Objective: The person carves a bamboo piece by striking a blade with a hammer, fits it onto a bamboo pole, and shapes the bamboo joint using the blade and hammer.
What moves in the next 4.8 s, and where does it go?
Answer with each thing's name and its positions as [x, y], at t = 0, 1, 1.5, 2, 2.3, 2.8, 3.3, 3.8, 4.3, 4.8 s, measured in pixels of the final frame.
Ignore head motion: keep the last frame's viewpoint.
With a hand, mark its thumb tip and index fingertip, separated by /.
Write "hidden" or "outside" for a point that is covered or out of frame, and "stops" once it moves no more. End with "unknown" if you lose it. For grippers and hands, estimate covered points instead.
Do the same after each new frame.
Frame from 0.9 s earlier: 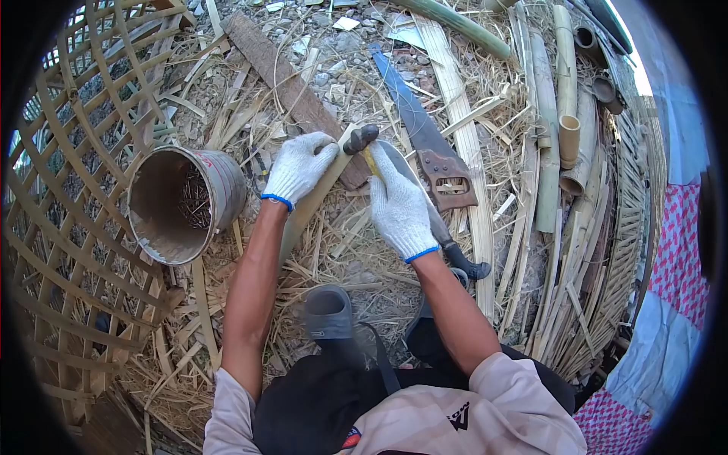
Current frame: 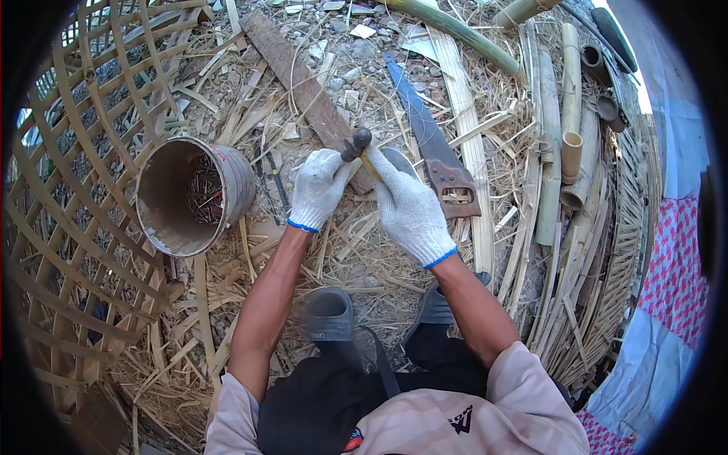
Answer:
hammer with yellow handle: [362, 151] [377, 153] [378, 156] [378, 155] [383, 142] [362, 158] [379, 156] [381, 143] [370, 142] [368, 141]
long pale green split bamboo strip: [345, 173] [351, 163] [345, 174] [349, 168] [356, 159] [348, 176] [269, 266] [281, 245] stops
left hand: [349, 165]/[345, 161] [348, 169]/[347, 161] [333, 167]/[333, 161] [342, 165]/[340, 158] [345, 172]/[343, 162] [348, 171]/[345, 165] [351, 170]/[348, 163] [355, 156]/[354, 149] stops
right hand: [385, 183]/[377, 138] [389, 185]/[389, 146] [388, 186]/[388, 149] [388, 186]/[389, 148] [391, 183]/[396, 143] [379, 195]/[374, 151] [391, 190]/[393, 149] [390, 183]/[394, 138] [385, 185]/[378, 139] [383, 178]/[377, 131]

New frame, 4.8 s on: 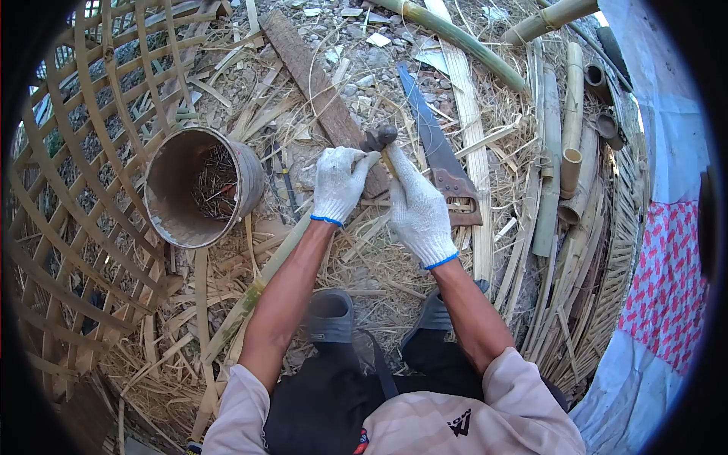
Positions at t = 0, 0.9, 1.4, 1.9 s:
hammer with yellow handle: [383, 147] [384, 146] [377, 154] [397, 153]
left hand: [369, 160]/[362, 158] [365, 162]/[361, 159] [363, 164]/[358, 161] [346, 156]/[340, 136]
right hand: [395, 183]/[394, 137] [395, 184]/[396, 138] [392, 188]/[388, 142] [403, 189]/[410, 147]

